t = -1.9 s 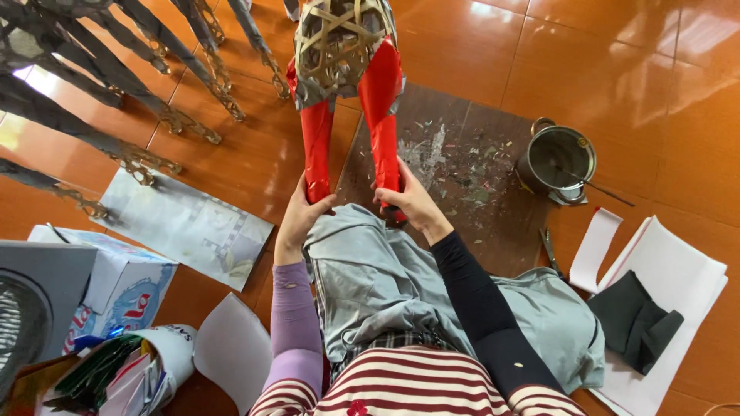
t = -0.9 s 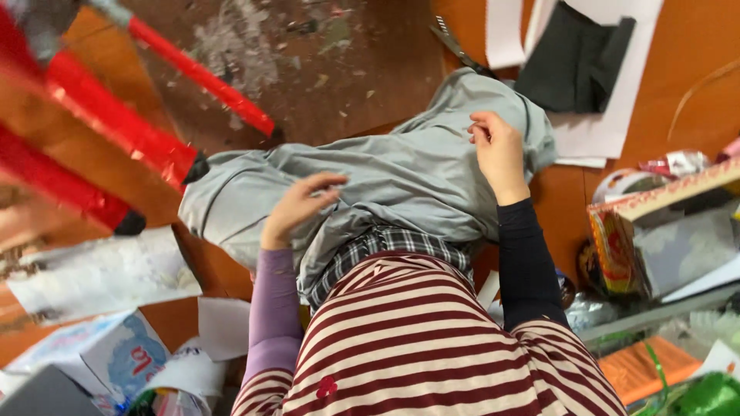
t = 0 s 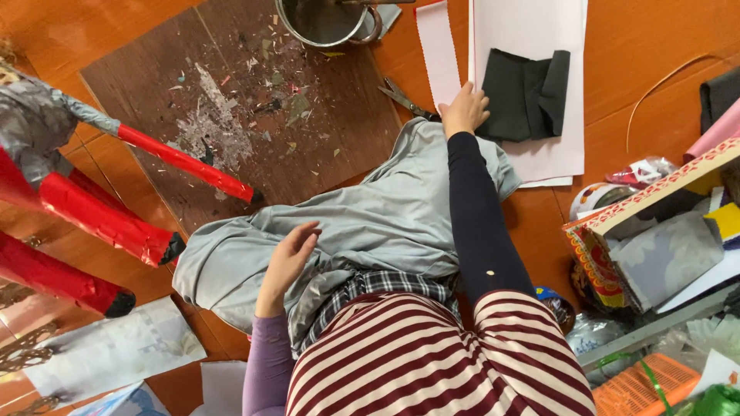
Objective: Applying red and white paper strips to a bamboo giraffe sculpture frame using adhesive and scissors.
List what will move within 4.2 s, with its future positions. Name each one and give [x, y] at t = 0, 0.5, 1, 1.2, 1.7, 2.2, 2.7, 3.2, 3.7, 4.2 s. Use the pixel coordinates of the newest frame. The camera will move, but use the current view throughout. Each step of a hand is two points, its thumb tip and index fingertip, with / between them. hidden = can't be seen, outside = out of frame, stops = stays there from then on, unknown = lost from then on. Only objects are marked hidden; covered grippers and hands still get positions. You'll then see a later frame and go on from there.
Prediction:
folded bundle of red and white paper strips: [437, 55] [437, 55] [428, 76] [401, 93] [290, 196] [268, 199] [286, 215] [468, 240] [416, 247] [416, 247]
red and white paper strip: hidden hidden hidden hidden hidden hidden [507, 89] [417, 146] [319, 185] [311, 168]
left hand: [317, 240]/[320, 225] [328, 232]/[331, 217] [331, 227]/[333, 212] [336, 219]/[343, 211] [323, 189]/[325, 183] [280, 198]/[273, 191] [290, 206]/[300, 195] [458, 253]/[458, 229] [276, 164]/[279, 122] [288, 137]/[292, 136]
right hand: [441, 108]/[469, 82] [435, 112]/[467, 88] [451, 104]/[459, 96] [433, 118]/[432, 110] [336, 199]/[340, 200] [353, 190]/[346, 184] [563, 118]/[554, 96] [431, 135]/[435, 138] [304, 153]/[304, 149] [295, 131]/[302, 134]

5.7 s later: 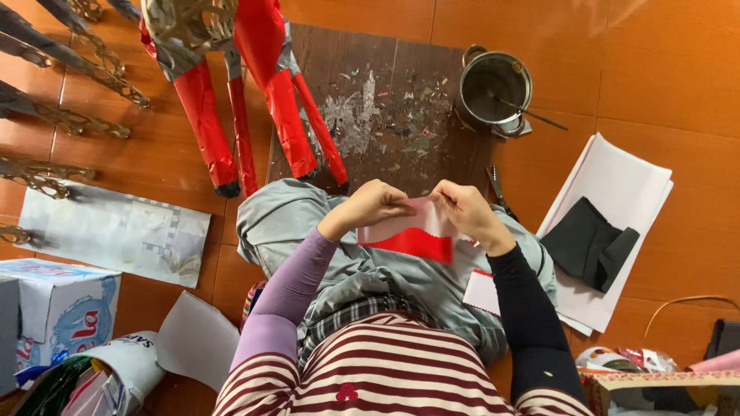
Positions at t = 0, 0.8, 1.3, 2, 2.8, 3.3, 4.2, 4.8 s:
red and white paper strip: [407, 229] [409, 170] [389, 177] [396, 178] [391, 176] [390, 166] [388, 183] [387, 193]
thin glue brush: [530, 113] [530, 113] [519, 114] [471, 132] [404, 146] [419, 232] [399, 164] [480, 125]
left hand: [410, 215]/[410, 206] [404, 204]/[395, 175] [383, 215]/[380, 205] [383, 213]/[381, 211] [386, 229]/[392, 225] [383, 203]/[397, 205] [376, 245]/[388, 246] [381, 248]/[388, 248]
right hand: [435, 196]/[436, 198] [422, 159]/[443, 136] [527, 136]/[527, 121] [471, 166]/[464, 163] [419, 188]/[412, 165] [434, 273]/[429, 253] [409, 198]/[403, 180] [475, 163]/[480, 148]

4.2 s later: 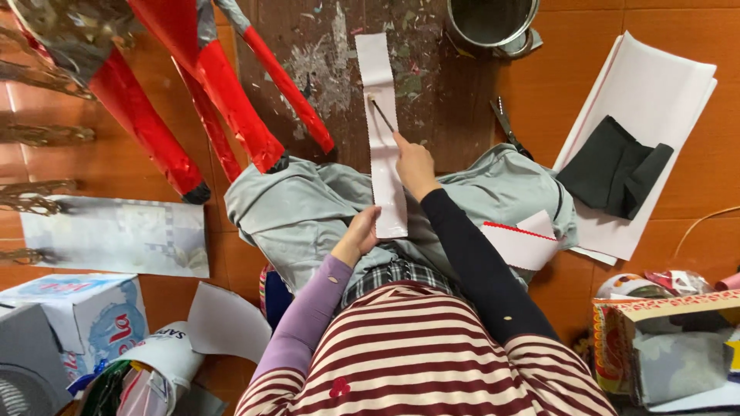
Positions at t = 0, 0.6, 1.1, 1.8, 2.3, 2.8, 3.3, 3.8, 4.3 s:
red and white paper strip: [382, 136] [381, 149] [389, 141] [263, 266] [143, 92] [130, 74] [131, 56] [153, 59] [78, 49]
thin glue brush: [385, 119] [474, 56] [466, 101] stops
left hand: [379, 208]/[392, 206] [384, 210]/[392, 209] [387, 146]/[390, 125] [198, 253]/[195, 244] [114, 121]/[111, 112] [38, 104]/[42, 106] [121, 70]/[110, 70] [128, 53]/[114, 33] [133, 87]/[121, 75]
right hand: [405, 154]/[395, 133] [476, 103]/[480, 83] [408, 167]/[402, 160] [339, 284]/[327, 268] [134, 63]/[133, 67] [192, 13]/[188, 14] [177, 38]/[180, 41] [198, 31]/[196, 37] [71, 13]/[74, 21]

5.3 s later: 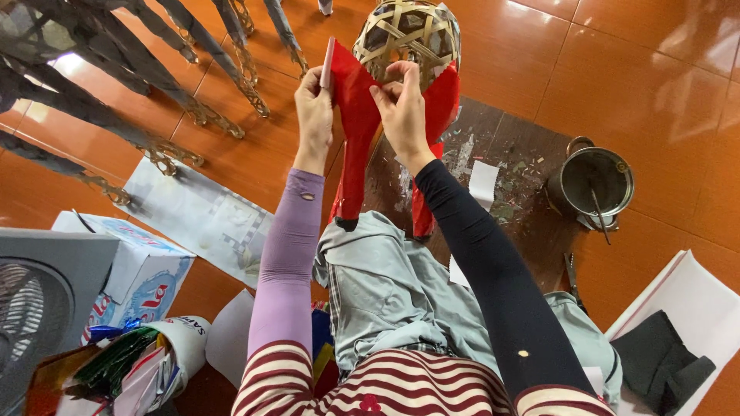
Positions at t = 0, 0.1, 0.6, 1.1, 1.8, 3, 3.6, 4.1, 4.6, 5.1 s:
red and white paper strip: [353, 87] [351, 87] [358, 102] [358, 104] [357, 110] [354, 104] stops
red and white paper strip: [478, 202] [478, 202] [478, 202] [478, 202] [478, 202] [478, 202] [492, 216] [490, 216] [475, 219] [476, 220]
thin glue brush: [599, 214] [599, 214] [599, 214] [599, 214] [599, 214] [599, 214] [599, 214] [616, 194] [561, 197] [496, 189]
left hand: [330, 73]/[337, 68] [328, 70]/[339, 69] [346, 68]/[352, 66] [346, 78]/[351, 71] [331, 80]/[341, 55] [378, 269]/[385, 272] [467, 271]/[454, 251] [468, 267]/[455, 241] [455, 260]/[459, 258] [455, 265]/[459, 264]
right hand: [374, 85]/[389, 71] [374, 88]/[388, 74] [375, 94]/[387, 79] [375, 96]/[386, 83] [376, 95]/[388, 80] [481, 258]/[493, 244] [481, 255]/[501, 215] [613, 227]/[617, 211] [559, 227]/[548, 224] [510, 220]/[506, 205]

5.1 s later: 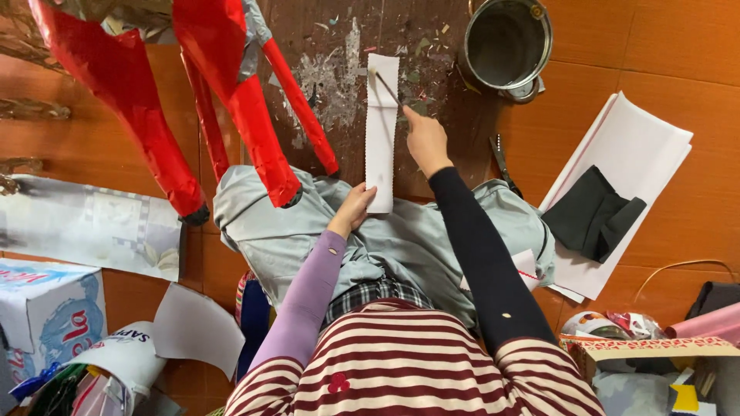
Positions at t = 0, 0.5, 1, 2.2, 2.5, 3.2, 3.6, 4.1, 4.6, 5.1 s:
bamboo giraffe frame with red legs: [162, 64] [162, 64] [162, 64] [162, 64] [162, 64] [162, 64] [139, 77] [125, 78] [158, 31] [158, 31]
red and white paper strip: [380, 133] [381, 133] [385, 135] [384, 137] [384, 137] [423, 154] [395, 134] [278, 119] [263, 80] [194, 80]
thin glue brush: [388, 90] [407, 209] [426, 208] [416, 88] [489, 71] [529, 97] stops
left hand: [377, 186]/[382, 183] [373, 179]/[384, 179] [374, 176]/[385, 178] [372, 186]/[383, 187] [378, 183]/[388, 182] [361, 159]/[379, 159] [286, 186]/[281, 160] [217, 162]/[291, 155] [202, 109]/[219, 75] [212, 94]/[240, 86]
right hand: [413, 124]/[405, 106] [429, 236]/[420, 221] [442, 240]/[437, 226] [426, 115]/[422, 93] [484, 91]/[482, 85] [463, 169]/[464, 153] [418, 136]/[414, 126] [294, 117]/[288, 110] [256, 59]/[251, 61] [176, 59]/[188, 70]

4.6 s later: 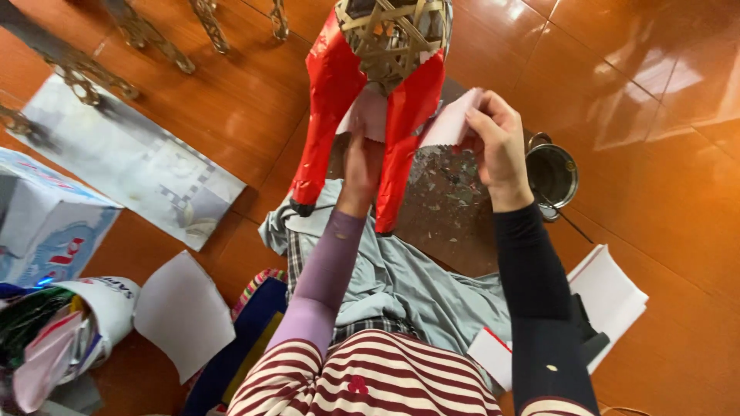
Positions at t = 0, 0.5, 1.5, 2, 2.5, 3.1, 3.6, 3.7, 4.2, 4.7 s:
red and white paper strip: [428, 121] [384, 100] [364, 109] [419, 87] [416, 90] [413, 86] [421, 87] [420, 91] [418, 84] [413, 84]
left hand: [361, 120]/[384, 105] [384, 114]/[395, 118] [363, 111]/[374, 96] [421, 123]/[416, 98] [428, 133]/[439, 88] [429, 132]/[434, 88] [429, 136]/[437, 91] [429, 139]/[437, 92] [430, 138]/[405, 85] [414, 208]/[382, 161]
right hand: [473, 107]/[466, 106] [406, 83]/[406, 93] [383, 118]/[393, 117] [442, 131]/[441, 106] [437, 95]/[430, 95] [417, 84]/[408, 76] [443, 79]/[434, 80] [445, 71]/[435, 74] [406, 76]/[455, 39] [408, 72]/[470, 33]

